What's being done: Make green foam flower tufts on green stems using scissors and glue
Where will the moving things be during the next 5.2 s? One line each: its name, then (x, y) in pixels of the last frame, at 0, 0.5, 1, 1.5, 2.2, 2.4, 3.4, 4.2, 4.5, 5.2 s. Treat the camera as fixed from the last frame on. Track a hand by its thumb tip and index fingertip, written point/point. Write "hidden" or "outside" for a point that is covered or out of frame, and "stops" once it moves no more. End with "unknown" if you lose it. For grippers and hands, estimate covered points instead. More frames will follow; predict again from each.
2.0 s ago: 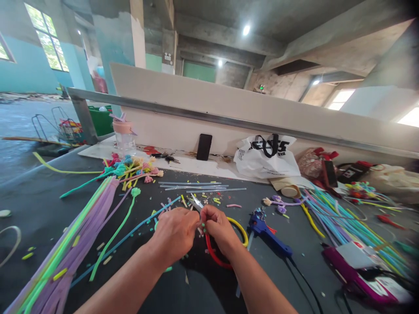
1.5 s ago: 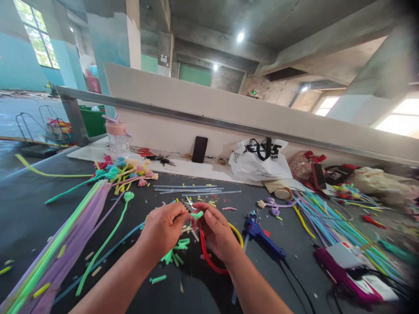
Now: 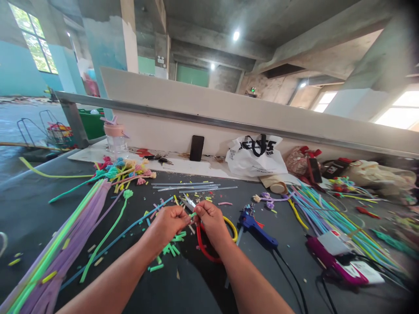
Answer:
long green pipe cleaner stem: (192, 215) (190, 218) (178, 238) (188, 225) (166, 248) (161, 249) (131, 242) (148, 240) (156, 236) (157, 250)
left hand: (193, 216)/(184, 226) (177, 238)/(175, 251) (156, 279)/(156, 293) (181, 218)/(184, 215) (190, 213)/(184, 221) (190, 213)/(183, 222) (187, 220)/(182, 234) (177, 202)/(176, 206) (180, 208)/(179, 209) (190, 216)/(185, 225)
right hand: (194, 207)/(196, 214) (209, 195)/(205, 201) (198, 202)/(194, 196) (201, 206)/(202, 212) (194, 210)/(190, 212) (190, 213)/(192, 216) (190, 211)/(196, 220) (186, 231)/(180, 235) (185, 233)/(182, 235) (186, 214)/(189, 217)

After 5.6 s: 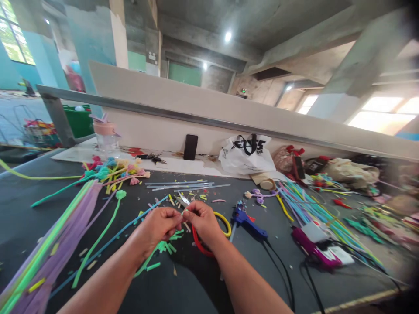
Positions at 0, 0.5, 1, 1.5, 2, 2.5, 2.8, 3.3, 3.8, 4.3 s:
long green pipe cleaner stem: (156, 249) (156, 245) (151, 246) (153, 243) (159, 227) (159, 228) (158, 229) stops
blue hot glue gun: (247, 223) (247, 223) (243, 219) (241, 199) (205, 202) (199, 208) (198, 211) (192, 211) stops
left hand: (189, 214)/(181, 226) (185, 212)/(178, 219) (180, 206)/(178, 211) (177, 203)/(179, 209) (172, 193)/(174, 198) (170, 191)/(173, 198) (171, 192)/(174, 200) (172, 193)/(172, 203) stops
right hand: (185, 212)/(187, 216) (187, 209)/(185, 209) (254, 224)/(246, 202) (242, 210)/(242, 197) (198, 204)/(191, 207) (190, 215)/(187, 225) (187, 215)/(190, 232) (184, 214)/(186, 235) (184, 215)/(188, 239) unknown

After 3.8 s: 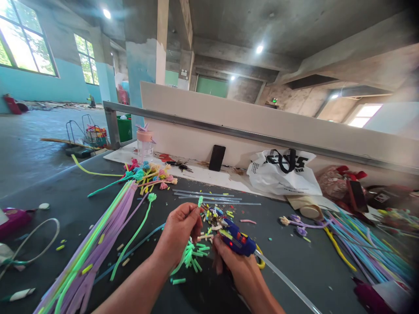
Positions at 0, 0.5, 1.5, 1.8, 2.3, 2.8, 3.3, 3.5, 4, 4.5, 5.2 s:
long green pipe cleaner stem: (187, 247) (188, 248) (186, 244) (185, 243) (179, 241) (168, 237) (168, 237) (165, 239) (90, 288) (152, 271) (192, 242)
red and yellow scissors: (232, 250) (232, 250) (232, 250) (232, 250) (232, 250) (231, 256) (234, 243) (244, 246) (169, 256) (157, 239) (145, 224)
blue hot glue gun: (237, 239) (239, 236) (243, 232) (256, 228) (264, 239) (272, 246) stops
left hand: (202, 208)/(201, 221) (202, 209)/(201, 220) (200, 209)/(200, 215) (200, 211)/(200, 216) (194, 207)/(194, 210) (178, 194)/(177, 193) (178, 195)/(177, 194) (174, 192)/(173, 191) (118, 201)/(125, 198) (189, 215)/(190, 217) (208, 213)/(205, 219)

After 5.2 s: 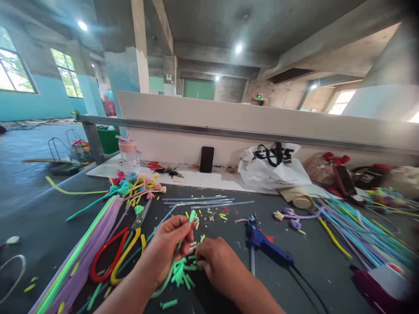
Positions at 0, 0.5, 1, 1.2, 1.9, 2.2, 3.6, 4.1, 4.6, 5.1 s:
long green pipe cleaner stem: (175, 257) (178, 260) (182, 264) (181, 274) (184, 273) (184, 275) (194, 249) (194, 249) (190, 254) (183, 261)
left hand: (192, 222)/(190, 229) (195, 224)/(194, 231) (202, 231)/(199, 237) (206, 235)/(204, 241) (208, 238)/(207, 246) (208, 240)/(208, 246) (205, 245)/(205, 250) (204, 246)/(203, 257) (200, 234)/(202, 248) (203, 232)/(201, 246)
right hand: (202, 261)/(198, 265) (205, 253)/(195, 255) (214, 234)/(215, 236) (214, 234)/(216, 235) (213, 234)/(215, 237) (212, 234)/(214, 237) (210, 237)/(208, 241) (209, 238)/(207, 243) (210, 233)/(207, 237) (218, 224)/(210, 230)

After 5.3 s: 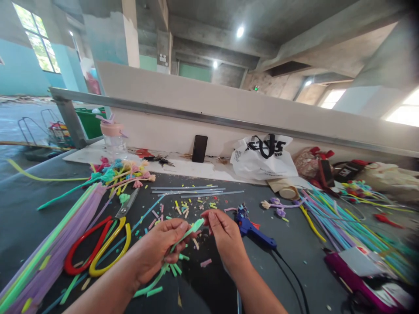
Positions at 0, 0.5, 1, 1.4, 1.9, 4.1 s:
long green pipe cleaner stem: (170, 253) (171, 260) (170, 266) (178, 266) (170, 265) (175, 286)
blue hot glue gun: (253, 231) (253, 231) (253, 231) (253, 231) (243, 223) hidden
short green pipe cleaner piece: (197, 226) (190, 213) (181, 209) (191, 215) (186, 212) (194, 227)
left hand: (193, 223)/(190, 234) (189, 222)/(184, 227) (182, 222)/(174, 231) (189, 233)/(189, 240) (184, 230)/(182, 237) (190, 246)/(188, 255)
right hand: (210, 212)/(203, 218) (209, 213)/(203, 215) (188, 240)/(182, 243) (190, 248)/(183, 255) (258, 237)/(250, 221) unknown

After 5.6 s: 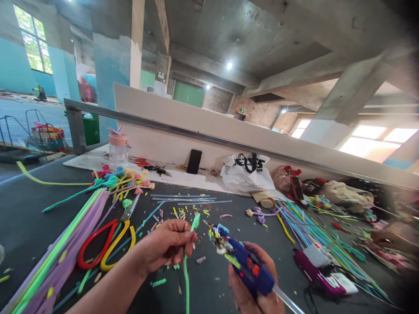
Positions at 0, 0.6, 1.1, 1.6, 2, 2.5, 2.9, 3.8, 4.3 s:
long green pipe cleaner stem: (185, 264) (169, 271) (171, 268) (157, 273) (150, 271) stops
short green pipe cleaner piece: (196, 222) (185, 216) (190, 223) (198, 232) (198, 237) (196, 238) (196, 238) stops
short green pipe cleaner piece: hidden hidden hidden (217, 224) (204, 235) (200, 236) (199, 237) stops
left hand: (195, 233)/(194, 241) (181, 226)/(181, 232) (185, 233)/(185, 240) (190, 237)/(190, 243) (192, 239)/(190, 250) (193, 240)/(190, 251) (193, 241)/(190, 252) (190, 245)/(189, 253) (191, 246)/(190, 255)

